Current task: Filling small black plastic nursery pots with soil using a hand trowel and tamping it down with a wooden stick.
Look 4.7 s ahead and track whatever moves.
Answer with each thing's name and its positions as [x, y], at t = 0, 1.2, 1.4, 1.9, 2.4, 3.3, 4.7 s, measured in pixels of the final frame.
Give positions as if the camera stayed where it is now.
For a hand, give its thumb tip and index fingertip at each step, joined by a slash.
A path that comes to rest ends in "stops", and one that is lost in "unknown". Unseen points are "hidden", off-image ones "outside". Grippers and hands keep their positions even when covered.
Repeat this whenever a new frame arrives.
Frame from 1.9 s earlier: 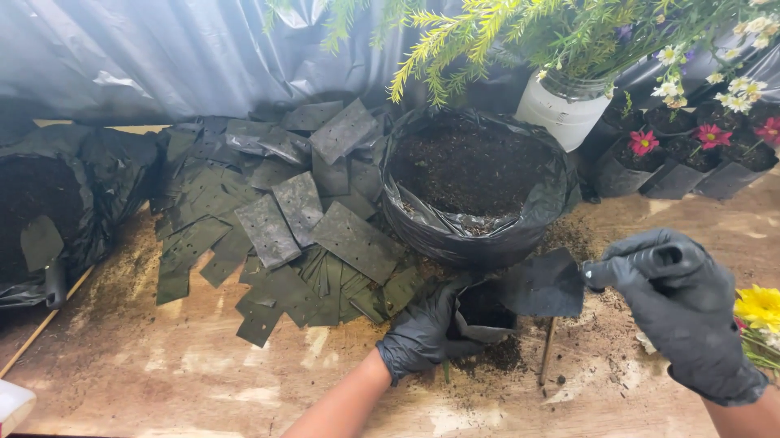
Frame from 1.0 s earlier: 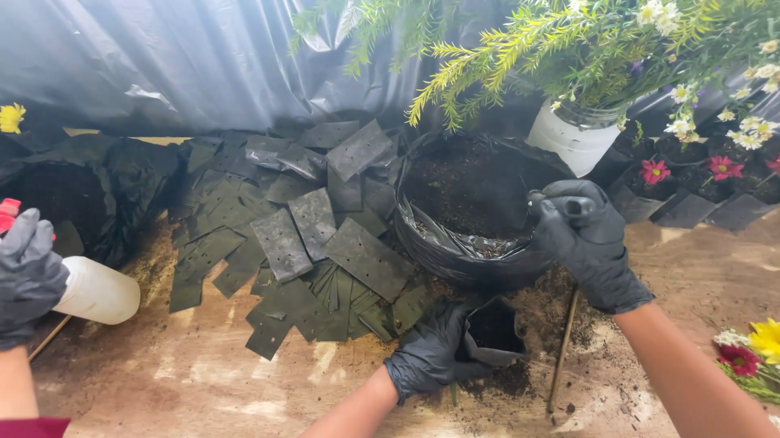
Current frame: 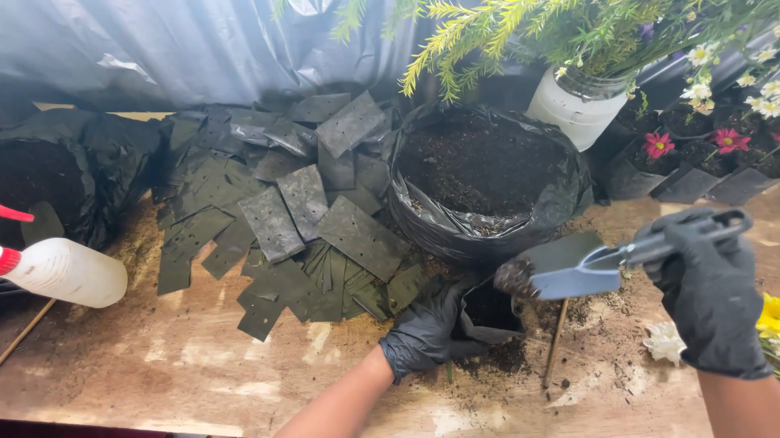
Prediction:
black hand trowel: [615, 258] [545, 195] stops
wooden stick: [556, 338] [553, 321] [616, 302] [522, 283] [547, 290] [532, 294] [530, 287]
right hand: [660, 226]/[666, 226] [561, 327]/[553, 314] [588, 298]/[598, 286] [515, 286]/[510, 280] [527, 294]/[524, 283] [529, 303]/[522, 301] [521, 299]/[513, 290]

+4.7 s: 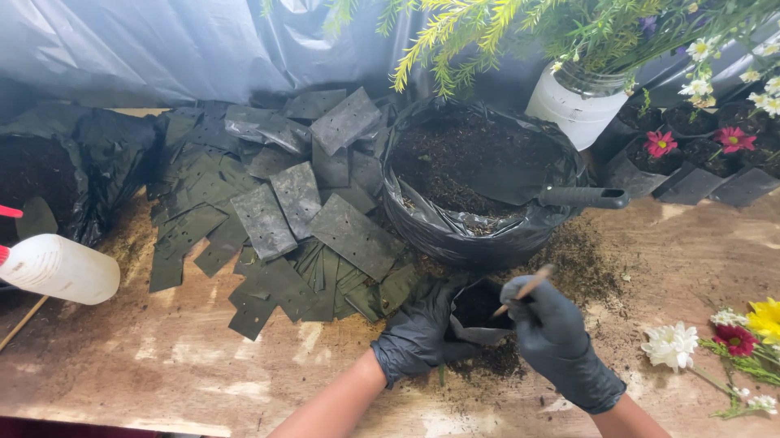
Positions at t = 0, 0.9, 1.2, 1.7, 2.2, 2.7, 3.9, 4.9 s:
wooden stick: [523, 291] [521, 303] [529, 307] [528, 288] [521, 290] [544, 292] [533, 297] [529, 311]
left hand: [480, 349]/[471, 276] [480, 351]/[475, 277] [478, 349]/[468, 275] [478, 352]/[471, 273] [479, 350]/[472, 275] [478, 351]/[471, 275] [478, 352]/[470, 277] [468, 329]/[475, 312]
right hand: [517, 301]/[509, 292] [502, 300]/[501, 295] [510, 307]/[505, 302] [516, 291]/[516, 281] [507, 290]/[504, 288] [532, 294]/[532, 281] [519, 298]/[514, 291] [504, 307]/[502, 299]

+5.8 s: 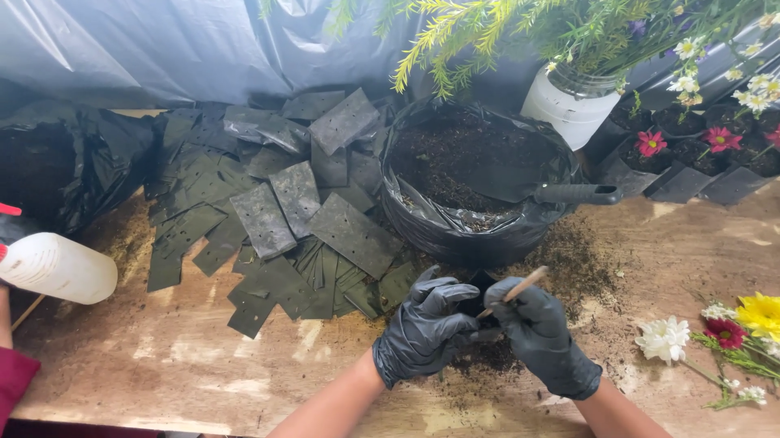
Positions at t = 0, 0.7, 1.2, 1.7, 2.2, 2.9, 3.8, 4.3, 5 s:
black hand trowel: [537, 192] [537, 192] [554, 142] [539, 169] [565, 188] [585, 279] [523, 173] [539, 177] [611, 245]
wooden stick: [512, 293] [535, 334] stops
left hand: [468, 331]/[478, 323] [471, 333]/[479, 327] [481, 348]/[455, 257] [482, 346]/[472, 273] [478, 349]/[470, 273] [482, 348]/[467, 268] [480, 353]/[473, 269] [482, 354]/[472, 270] [478, 349]/[472, 271]
right hand: [502, 303]/[492, 294] [574, 287]/[570, 261] [560, 134]/[575, 142] [555, 159]/[562, 155] [604, 174]/[613, 174] [620, 259]/[625, 257] [531, 174]/[541, 159] [575, 161]/[578, 159] [663, 218]/[679, 210]

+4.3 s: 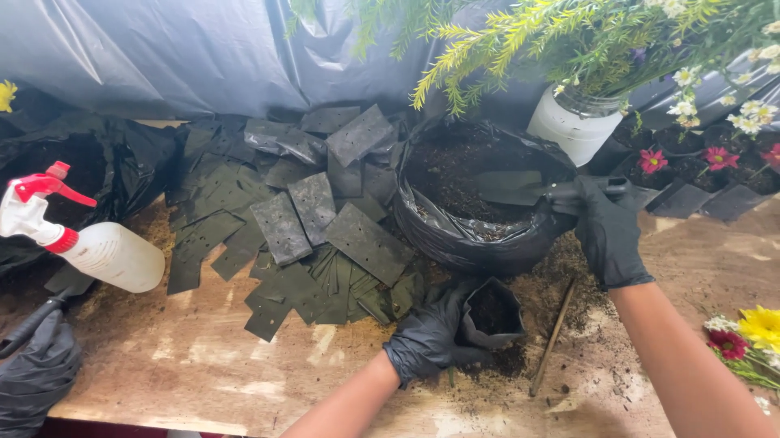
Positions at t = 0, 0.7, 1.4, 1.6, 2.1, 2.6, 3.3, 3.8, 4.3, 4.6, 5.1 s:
black hand trowel: [545, 192] [615, 258] [557, 174] [535, 178] [565, 207] [593, 292] [543, 202] stops
wooden stick: [552, 337] [552, 337] [552, 337] [552, 337] [552, 337] [552, 337] [552, 337] [615, 300] [519, 295] [527, 291] [549, 292]
right hand: [579, 178]/[582, 176] [663, 233]/[679, 226] [560, 177]/[569, 169] [541, 178]/[549, 169] [613, 194]/[618, 196] [631, 277]/[633, 273] [562, 299]/[554, 279] [604, 299]/[595, 292] [515, 305]/[509, 296] [526, 305]/[520, 301] [542, 298]/[538, 287]

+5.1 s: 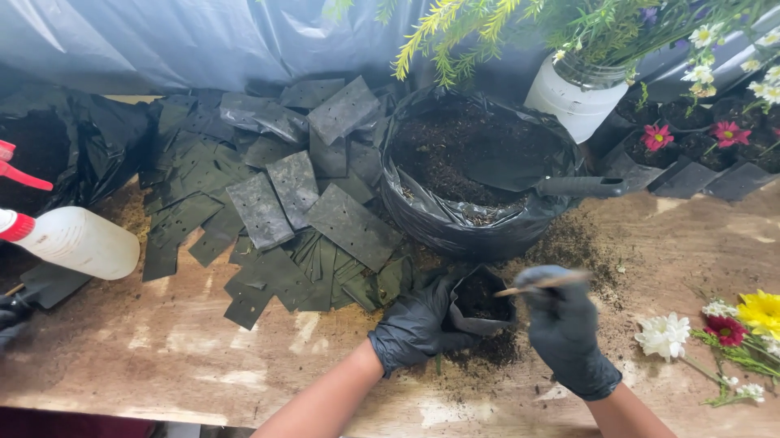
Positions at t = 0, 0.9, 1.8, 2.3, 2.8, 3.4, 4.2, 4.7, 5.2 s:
wooden stick: [541, 285] [519, 292] [558, 288] [547, 289] [521, 292] [550, 291] [528, 298] [539, 286] [545, 279]
left hand: [475, 341]/[471, 267] [482, 345]/[464, 262] [472, 330]/[482, 323] [471, 328]/[477, 297] [452, 320]/[470, 308] [482, 351]/[467, 265] [476, 343]/[474, 268] stops
right hand: [536, 285]/[532, 273] [510, 298]/[501, 287] [541, 297]/[543, 287] [535, 292]/[529, 280] [514, 301]/[504, 289] [541, 296]/[537, 286] [520, 306]/[512, 292] [533, 293]/[524, 281] [537, 284]/[531, 270]

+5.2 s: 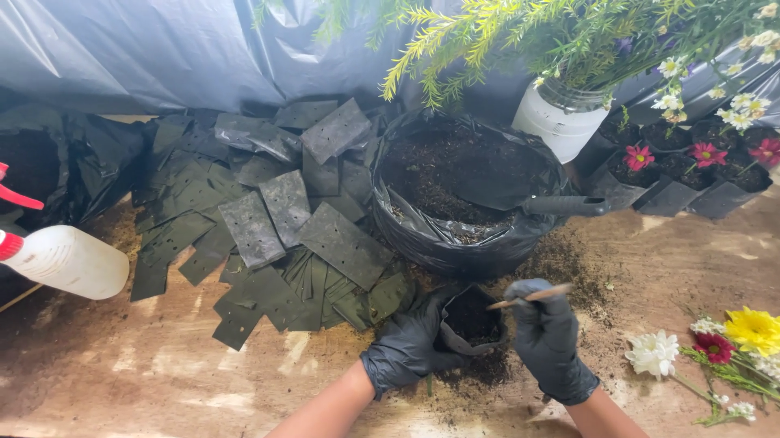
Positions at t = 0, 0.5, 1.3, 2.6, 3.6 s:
wooden stick: [529, 297] [511, 304] [549, 315] [512, 306] [489, 328]
left hand: [465, 362]/[462, 285] [468, 359]/[459, 284] [469, 352]/[464, 315] [468, 362]/[452, 283] [467, 361]/[454, 283]
right hand: [524, 302]/[518, 288] [506, 306]/[498, 296] [534, 314]/[529, 302] [513, 316]/[506, 310] [495, 332]/[478, 319]

